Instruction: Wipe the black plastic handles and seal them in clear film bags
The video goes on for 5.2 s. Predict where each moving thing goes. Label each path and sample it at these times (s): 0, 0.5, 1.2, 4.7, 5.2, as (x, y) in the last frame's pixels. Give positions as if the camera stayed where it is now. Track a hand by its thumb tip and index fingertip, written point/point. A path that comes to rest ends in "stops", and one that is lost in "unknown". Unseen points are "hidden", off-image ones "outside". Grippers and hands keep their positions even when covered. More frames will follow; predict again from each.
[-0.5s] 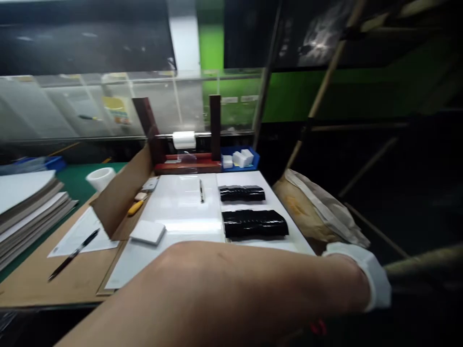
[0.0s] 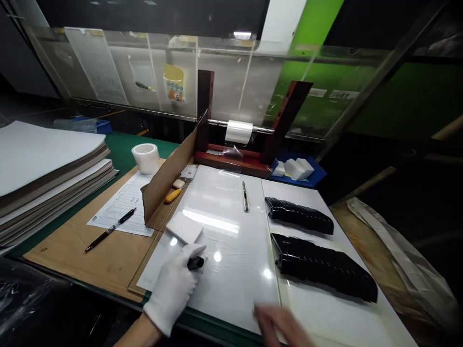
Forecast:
white sponge pad: (184, 227) (184, 227) (184, 227) (217, 335) (236, 303)
black plastic handle: (195, 262) (182, 254) (216, 254) stops
black plastic handle: hidden hidden hidden outside (201, 333)
clear film sheet: (233, 151) (222, 167) (221, 242) (218, 249) (218, 249)
left hand: (205, 258)/(207, 248) (180, 244)/(182, 260) (203, 281)/(217, 267) outside/(206, 320) outside/(206, 316)
right hand: (245, 291)/(242, 276) (215, 185)/(218, 185) (210, 308)/(200, 317) outside/(201, 324) (223, 334)/(210, 306)

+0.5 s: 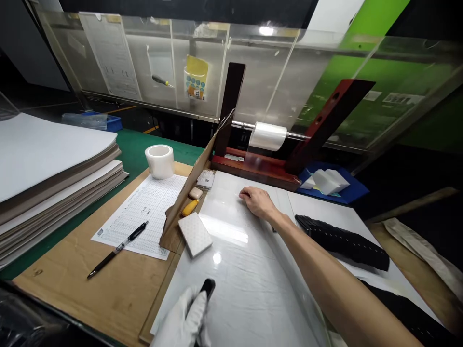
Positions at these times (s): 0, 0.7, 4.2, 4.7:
white sponge pad: (195, 233) (195, 233) outside outside
black plastic handle: (206, 291) (249, 295) stops
clear film sheet: (253, 178) outside (252, 287) (252, 287)
left hand: (207, 282)/(207, 301) outside/(260, 324) outside outside
right hand: (238, 198)/(240, 197) outside outside outside

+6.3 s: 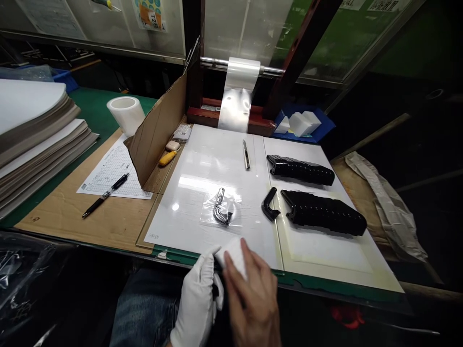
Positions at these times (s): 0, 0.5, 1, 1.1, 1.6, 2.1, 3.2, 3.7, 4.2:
white sponge pad: (232, 258) (221, 280) (219, 271) (230, 255) (225, 250) (234, 245) (188, 277) (187, 264) hidden
black plastic handle: hidden (210, 305) (211, 289) (203, 262) (200, 277) (204, 269) hidden (157, 290) (140, 267)
right hand: (236, 272)/(229, 249) (235, 280)/(215, 266) (225, 273)/(213, 258) (224, 261)/(219, 243) (229, 269)/(210, 248) (230, 269)/(217, 244) (190, 290)/(165, 276) (181, 269)/(159, 255) (157, 196)/(157, 181)

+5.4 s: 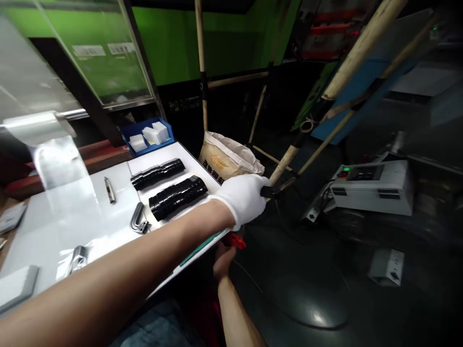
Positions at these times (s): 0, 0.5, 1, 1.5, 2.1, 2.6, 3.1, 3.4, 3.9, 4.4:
black plastic handle: (269, 192) (246, 203) (86, 315) (88, 247) (86, 245) (86, 245) (86, 245) (86, 245) (86, 245) hidden
slim metal utility knife: (109, 190) (109, 190) (109, 190) (109, 190) (96, 188) (69, 192) (107, 186) (88, 190) (79, 205) (79, 205)
clear film sheet: (76, 251) (76, 251) (76, 251) (76, 251) (91, 243) (93, 253) (93, 253) (92, 251) (69, 268) (90, 264)
left hand: (264, 198)/(268, 195) (234, 217)/(236, 199) (35, 318)/(92, 303) (16, 328)/(31, 304) (82, 250)/(85, 230) (39, 214)/(24, 192) (74, 219)/(67, 198) (72, 217)/(71, 202) (49, 262)/(67, 258) (76, 254)/(79, 234)

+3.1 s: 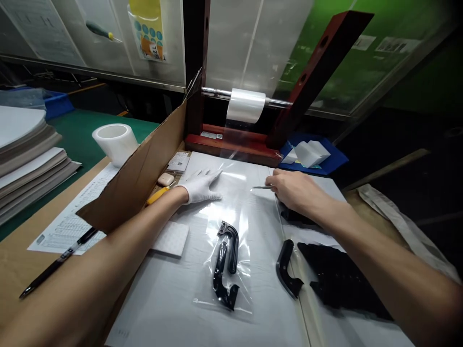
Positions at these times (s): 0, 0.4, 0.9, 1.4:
slim metal utility knife: (263, 187) (251, 181) (260, 206) (260, 206)
clear film sheet: (226, 253) (226, 248) (227, 273) (234, 277)
left hand: (223, 199)/(220, 170) (221, 195)/(222, 177) (226, 259)/(230, 260) (237, 262)/(239, 233)
right hand: (275, 187)/(265, 188) (237, 200)/(241, 199) (251, 279)/(241, 268) (246, 245)/(234, 223)

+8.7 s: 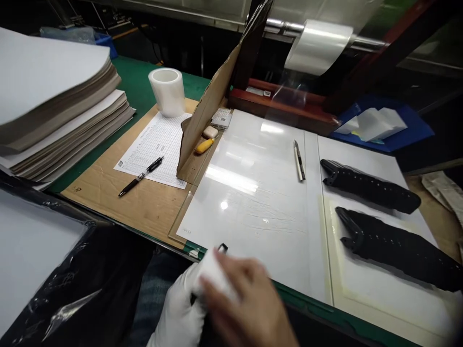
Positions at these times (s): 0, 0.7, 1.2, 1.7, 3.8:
white sponge pad: (213, 275) (229, 250) (205, 263) (231, 253) (250, 241)
black plastic handle: hidden (203, 275) (206, 274) (210, 273) (217, 268)
right hand: (223, 286)/(212, 264) (230, 270)/(218, 253) (221, 274)/(203, 257) (239, 271)/(222, 250) (247, 269)/(230, 247)

